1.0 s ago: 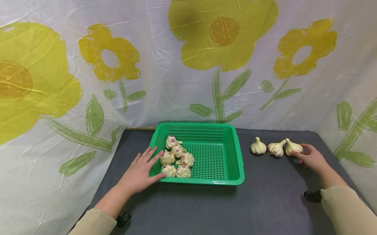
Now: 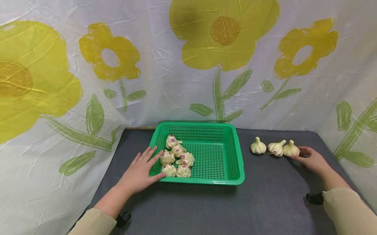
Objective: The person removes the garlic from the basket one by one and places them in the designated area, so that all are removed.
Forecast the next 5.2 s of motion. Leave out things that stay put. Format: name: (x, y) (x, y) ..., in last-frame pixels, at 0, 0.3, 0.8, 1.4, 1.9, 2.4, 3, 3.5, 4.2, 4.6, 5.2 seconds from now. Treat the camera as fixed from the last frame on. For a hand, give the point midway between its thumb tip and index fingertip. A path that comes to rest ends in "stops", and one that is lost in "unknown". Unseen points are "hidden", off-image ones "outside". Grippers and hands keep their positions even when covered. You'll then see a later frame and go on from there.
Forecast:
right hand: (287, 151) (291, 150) (292, 144) (272, 136) (251, 135) (229, 133) (204, 134) (189, 146) (180, 157) (180, 159) (186, 157)

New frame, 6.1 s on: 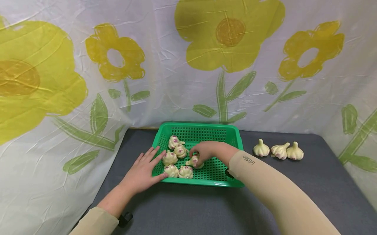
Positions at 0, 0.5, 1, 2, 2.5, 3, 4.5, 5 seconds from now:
garlic bulb: (197, 161) (198, 159) (198, 152) (221, 138) (243, 144) (257, 157) (267, 167) (270, 166)
right hand: (188, 161) (191, 160) (191, 152) (215, 138) (238, 143) (251, 156) (261, 165) (265, 165)

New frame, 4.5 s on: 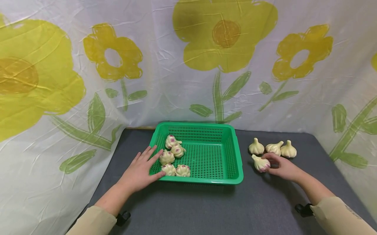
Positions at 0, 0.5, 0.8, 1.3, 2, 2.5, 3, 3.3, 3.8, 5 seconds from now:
garlic bulb: (262, 164) (265, 164) (262, 163) (261, 164) (259, 161) (259, 157) stops
right hand: (257, 163) (260, 163) (258, 162) (257, 162) (257, 160) (262, 157) (260, 151) (253, 147) (235, 141) (186, 157)

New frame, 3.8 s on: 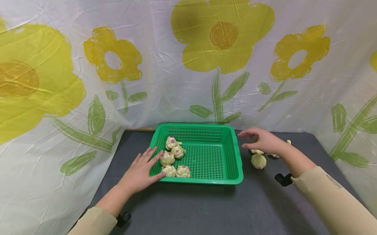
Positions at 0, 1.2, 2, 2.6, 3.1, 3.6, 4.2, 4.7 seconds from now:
garlic bulb: (183, 172) (183, 172) (183, 172) (191, 167) (194, 166) (194, 167) (194, 167) hidden
right hand: (235, 141) (185, 158) (177, 171) (184, 164) (186, 162) (186, 161) (185, 165) unknown

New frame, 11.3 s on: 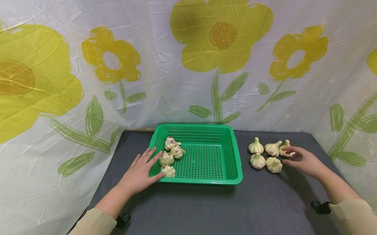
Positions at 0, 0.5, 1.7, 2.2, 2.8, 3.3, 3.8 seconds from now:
right hand: (275, 155) (267, 147) (233, 137) (216, 135) (199, 136) (186, 140) (178, 147)

